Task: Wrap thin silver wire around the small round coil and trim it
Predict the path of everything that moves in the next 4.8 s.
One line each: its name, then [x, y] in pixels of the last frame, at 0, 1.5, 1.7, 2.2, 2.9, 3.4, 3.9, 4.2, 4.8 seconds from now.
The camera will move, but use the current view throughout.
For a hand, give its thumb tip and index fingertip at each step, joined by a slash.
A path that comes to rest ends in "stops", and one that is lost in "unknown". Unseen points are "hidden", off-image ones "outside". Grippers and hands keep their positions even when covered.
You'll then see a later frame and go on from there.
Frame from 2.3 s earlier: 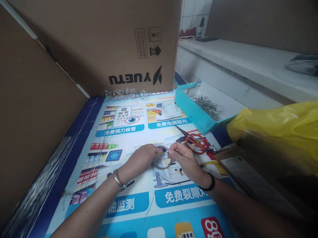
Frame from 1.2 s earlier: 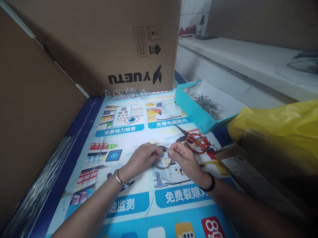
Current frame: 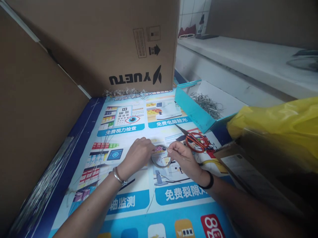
left hand: [153, 150]/[153, 153] [153, 149]/[152, 154] [152, 150]/[152, 154] [153, 149]/[152, 153] [165, 168]/[162, 172] [165, 169]/[164, 170] [156, 154]/[159, 156] [156, 149]/[153, 149] [152, 144]/[151, 145]

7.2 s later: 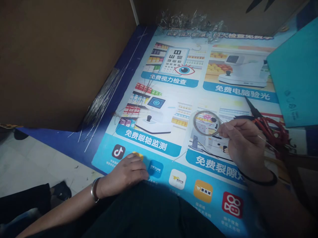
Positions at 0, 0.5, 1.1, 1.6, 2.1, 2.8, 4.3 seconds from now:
small round wire coil: [207, 123] [208, 123] [213, 122] [217, 121] [217, 121] [216, 121] [219, 121]
thin silver wire: [256, 136] [249, 134] [241, 128] [228, 120] [226, 120] stops
left hand: [147, 177]/[150, 178] [150, 171]/[150, 174] [216, 101]/[207, 101] [219, 115]/[210, 107] [219, 116]/[212, 109] [217, 117]/[210, 111] [220, 120]/[220, 120]
right hand: [226, 125]/[227, 128] [228, 125]/[229, 127] [241, 121]/[236, 126] [233, 125]/[229, 129] [231, 124]/[227, 128] [229, 125]/[226, 129] [227, 126]/[223, 129]

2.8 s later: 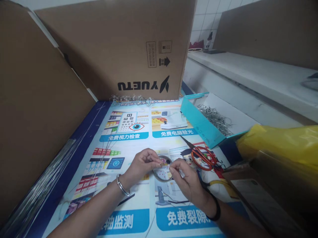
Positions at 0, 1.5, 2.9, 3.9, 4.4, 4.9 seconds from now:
left hand: [161, 165]/[157, 160] [164, 167]/[164, 167] [163, 160]/[161, 164] [165, 170]/[160, 162] stops
right hand: [172, 168]/[172, 172] [170, 171]/[170, 173] [173, 166]/[173, 170] [173, 173]/[173, 179] stops

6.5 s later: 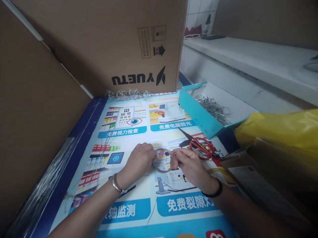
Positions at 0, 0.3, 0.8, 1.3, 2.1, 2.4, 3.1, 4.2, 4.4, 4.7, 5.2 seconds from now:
thin silver wire: [169, 152] [169, 152] [170, 152] [166, 156] [166, 157] [166, 157] [166, 156] [167, 159] [166, 158] [167, 155] [168, 157]
left hand: [154, 156]/[155, 159] [153, 155]/[154, 159] [152, 155]/[155, 157] [157, 147]/[156, 154] [162, 153]/[161, 160] [162, 153]/[160, 160] [162, 153]/[160, 158] [164, 161]/[165, 164] [160, 157]/[161, 161] [158, 154]/[158, 158] [161, 154]/[161, 156]
right hand: [177, 151]/[170, 154] [177, 151]/[171, 154] [178, 150]/[172, 152] [171, 155]/[169, 161] [170, 156]/[168, 162] [170, 156]/[169, 163] [171, 155]/[171, 165] [171, 159]/[168, 169] [170, 161]/[167, 166] [177, 155]/[173, 153] [179, 153]/[174, 158]

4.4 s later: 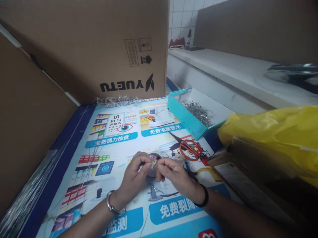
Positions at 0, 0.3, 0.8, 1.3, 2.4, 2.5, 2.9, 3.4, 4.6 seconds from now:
small round wire coil: [154, 165] [154, 165] [154, 167] [153, 170] [150, 174] [150, 175] [152, 171] [153, 168] [152, 168]
thin silver wire: [156, 163] [157, 159] [158, 161] [156, 162] [147, 165] [145, 165] [150, 163] [153, 161] hidden
left hand: [150, 163]/[151, 166] [148, 159]/[148, 164] [151, 159]/[151, 161] [149, 161]/[154, 160] [144, 171]/[144, 173] [143, 172]/[144, 174] [149, 173]/[150, 175] [147, 167]/[150, 168] [129, 150]/[131, 150]
right hand: [159, 166]/[157, 170] [166, 159]/[163, 157] [169, 157]/[164, 162] [165, 160]/[159, 162] [149, 162]/[147, 159] [149, 162]/[148, 159] [153, 161]/[149, 156] [155, 158]/[156, 164] [171, 163]/[169, 162]

